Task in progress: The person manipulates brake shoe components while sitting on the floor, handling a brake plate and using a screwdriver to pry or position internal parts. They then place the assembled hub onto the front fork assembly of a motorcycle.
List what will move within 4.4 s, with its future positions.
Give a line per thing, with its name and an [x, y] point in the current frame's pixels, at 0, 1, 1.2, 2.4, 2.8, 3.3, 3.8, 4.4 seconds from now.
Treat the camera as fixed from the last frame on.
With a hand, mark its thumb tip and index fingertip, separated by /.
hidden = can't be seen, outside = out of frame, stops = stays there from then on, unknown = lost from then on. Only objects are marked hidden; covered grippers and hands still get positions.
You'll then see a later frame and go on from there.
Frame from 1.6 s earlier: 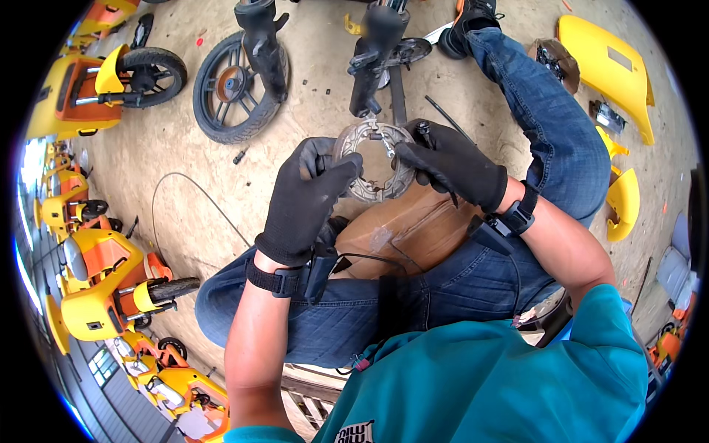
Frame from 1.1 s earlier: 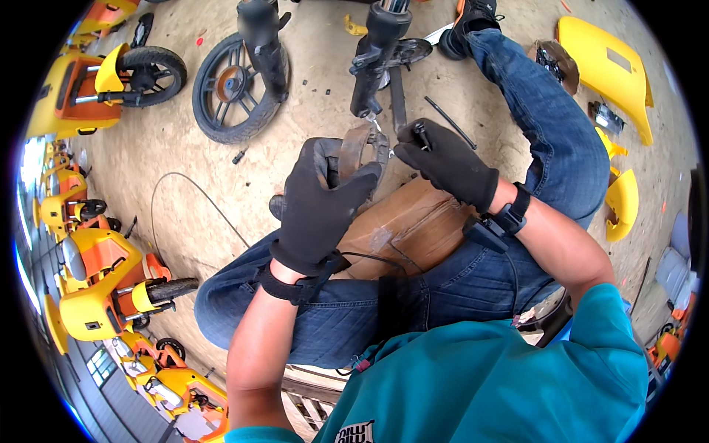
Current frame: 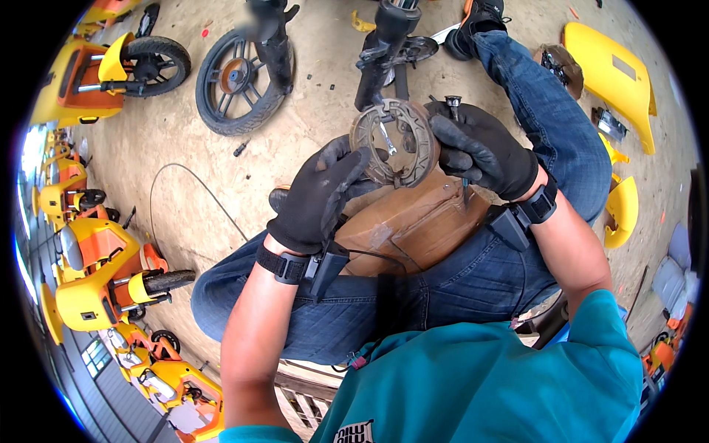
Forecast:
ring-shaped brake shoe assembly: [394, 144] [404, 149] [400, 149] [385, 151] [379, 151] [392, 164] [394, 168] [397, 172]
black-handled screwdriver: [456, 124] [458, 112] [452, 111] [411, 161] [409, 163] [408, 176] [407, 179] [406, 187]
left hand: [361, 151]/[376, 139] [373, 162]/[387, 145] [368, 160]/[383, 145] [381, 164]/[378, 159] [371, 158]/[375, 157] [375, 162]/[382, 162] [382, 164]/[384, 169] [385, 171]/[388, 172]
right hand: [443, 120]/[420, 123] [443, 145]/[420, 120] [431, 123]/[420, 138] [408, 178]/[409, 168] [410, 172]/[407, 166] [413, 193]/[406, 182] [414, 195]/[404, 185] [412, 200]/[408, 191]

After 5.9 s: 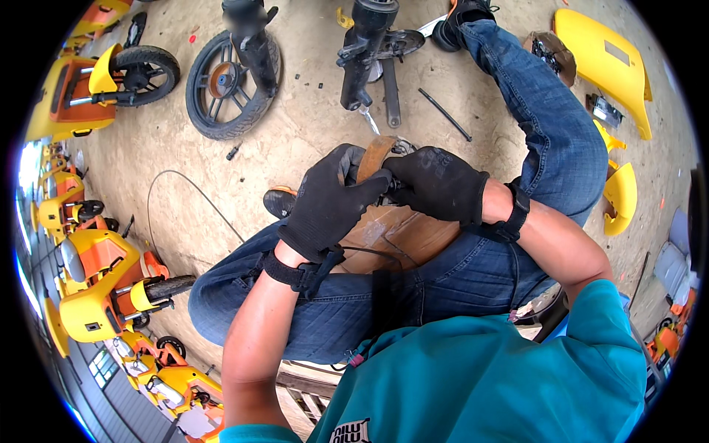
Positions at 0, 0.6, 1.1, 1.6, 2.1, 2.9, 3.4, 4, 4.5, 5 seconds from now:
ring-shaped brake shoe assembly: [381, 162] [362, 168] [361, 166] [378, 164] [323, 135] [237, 157] [252, 149] [314, 132] [346, 138] [344, 140]
black-handled screwdriver: [393, 183] [403, 165] [406, 151] [445, 164] [447, 143] hidden hidden [408, 134] [400, 151] [405, 151]
left hand: [381, 177]/[371, 168] [366, 167]/[361, 169] [356, 154]/[362, 165] [349, 161]/[362, 158] [298, 143]/[307, 139] [226, 184]/[231, 172] [235, 172]/[243, 162] [295, 153]/[306, 143] [328, 160]/[333, 147] [331, 160]/[333, 142]
right hand: [397, 193]/[388, 182] [392, 183]/[383, 176] [394, 172]/[392, 162] [396, 126]/[387, 144] [399, 119]/[393, 130] [374, 108]/[381, 108] [380, 128]/[378, 124] [383, 157]/[369, 150] [380, 170]/[366, 158] [380, 170]/[367, 155]

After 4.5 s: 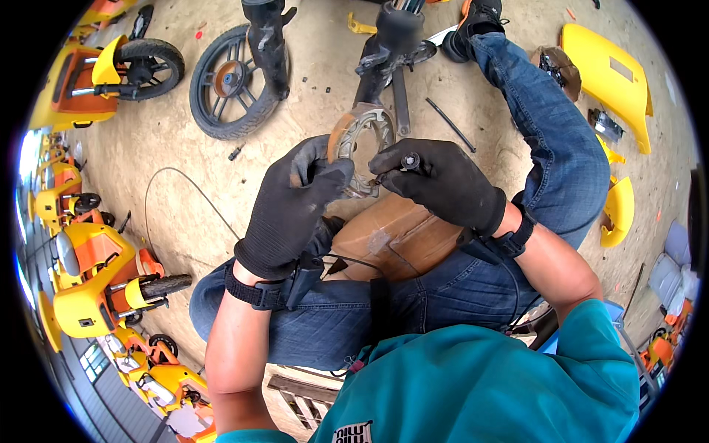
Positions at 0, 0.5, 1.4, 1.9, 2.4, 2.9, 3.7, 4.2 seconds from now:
black-handled screwdriver: [412, 163] [417, 163] [412, 159] [408, 160] [402, 164] [408, 158] [440, 193] [446, 174]
left hand: [342, 170]/[346, 156] [346, 170]/[347, 151] [351, 170]/[353, 158] [358, 169]/[353, 158] [363, 186]/[356, 162] [367, 193]/[361, 170] [355, 181]/[353, 161] [340, 186]/[347, 153]
right hand: [392, 182]/[378, 168] [392, 181]/[379, 165] [390, 179]/[379, 165] [390, 177]/[386, 170] [385, 183]/[380, 175] [386, 178]/[382, 176] [395, 140]/[385, 150] [428, 115]/[405, 151]

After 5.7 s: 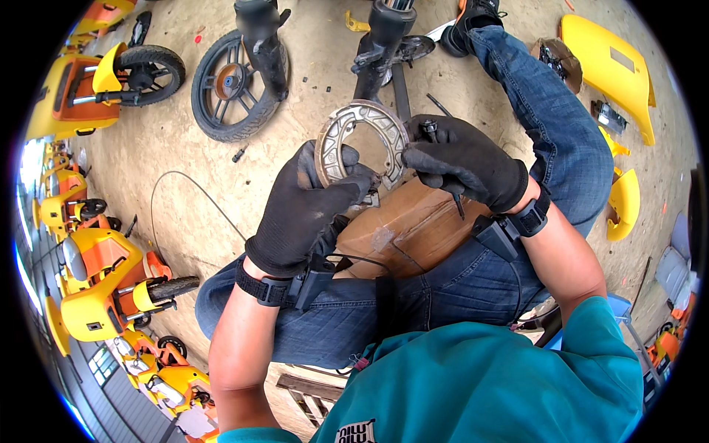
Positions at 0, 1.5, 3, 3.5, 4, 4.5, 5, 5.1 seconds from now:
ring-shaped brake shoe assembly: [361, 147] [358, 153] [361, 159] [362, 163] [363, 166] [369, 165] [375, 161] [375, 161]
black-handled screwdriver: [441, 161] [433, 147] [428, 152] [427, 156] [428, 155] [431, 151] [434, 141] [433, 141]
left hand: [351, 188]/[356, 154] [348, 189]/[353, 151] [353, 195]/[352, 151] [348, 199]/[353, 155] [352, 205]/[358, 149] [343, 174]/[362, 154] [342, 197]/[334, 143] [347, 197]/[333, 139]
right hand: [407, 148]/[408, 159] [405, 160]/[397, 161] [404, 168]/[406, 181] [406, 174]/[412, 188] [409, 176]/[402, 183] [414, 175]/[388, 136] [410, 149]/[405, 159] [412, 148]/[405, 159]

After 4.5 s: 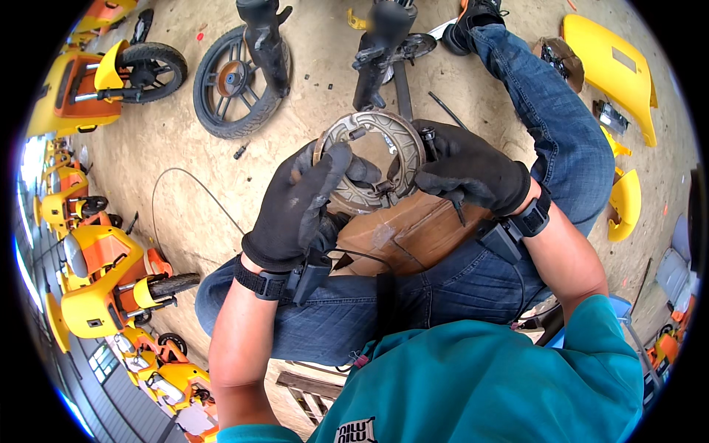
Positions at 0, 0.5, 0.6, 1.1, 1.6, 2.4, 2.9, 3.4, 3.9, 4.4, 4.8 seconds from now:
left hand: [344, 169]/[363, 149] [343, 193]/[335, 139] [348, 193]/[335, 135] [353, 177]/[352, 143] [343, 150]/[352, 157] [341, 161]/[347, 165] [348, 166]/[354, 156] [355, 169]/[365, 147] [360, 176]/[365, 138] [350, 185]/[361, 147] [348, 186]/[356, 155]
right hand: [415, 171]/[390, 133] [411, 145]/[406, 155] [413, 144]/[406, 155] [404, 159]/[411, 153] [395, 160]/[408, 146] [391, 170]/[407, 166] [393, 173]/[408, 169] [401, 161]/[408, 162] [400, 158]/[410, 162] [412, 145]/[408, 161] [414, 144]/[413, 163]

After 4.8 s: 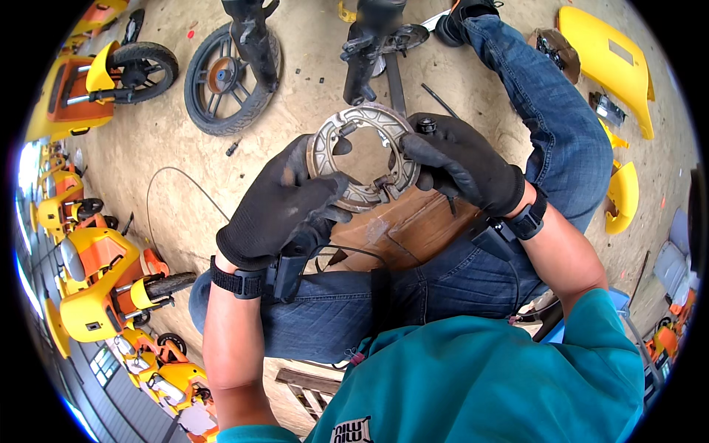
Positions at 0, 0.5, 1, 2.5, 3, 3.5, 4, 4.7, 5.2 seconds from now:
ring-shaped brake shoe assembly: [362, 156] [363, 154] [366, 150] [369, 142] [367, 142] [369, 143] [369, 143] [370, 143] [360, 137]
black-handled screwdriver: [430, 130] [431, 130] [428, 138] [444, 122] [444, 125] [447, 127] [448, 127] [445, 121] [456, 162]
left hand: [338, 181]/[346, 148] [338, 174]/[350, 153] [355, 164]/[348, 167] [342, 155]/[346, 153] [336, 159]/[341, 155] [339, 162]/[337, 161] [342, 165]/[338, 160] [342, 160]/[348, 156] [326, 157]/[334, 153]
right hand: [406, 135]/[404, 155] [404, 134]/[399, 149] [385, 166]/[403, 147] [424, 143]/[418, 149] [414, 130]/[412, 146] [409, 132]/[410, 142] [405, 144]/[412, 147] [417, 124]/[417, 150] [424, 107]/[414, 128]

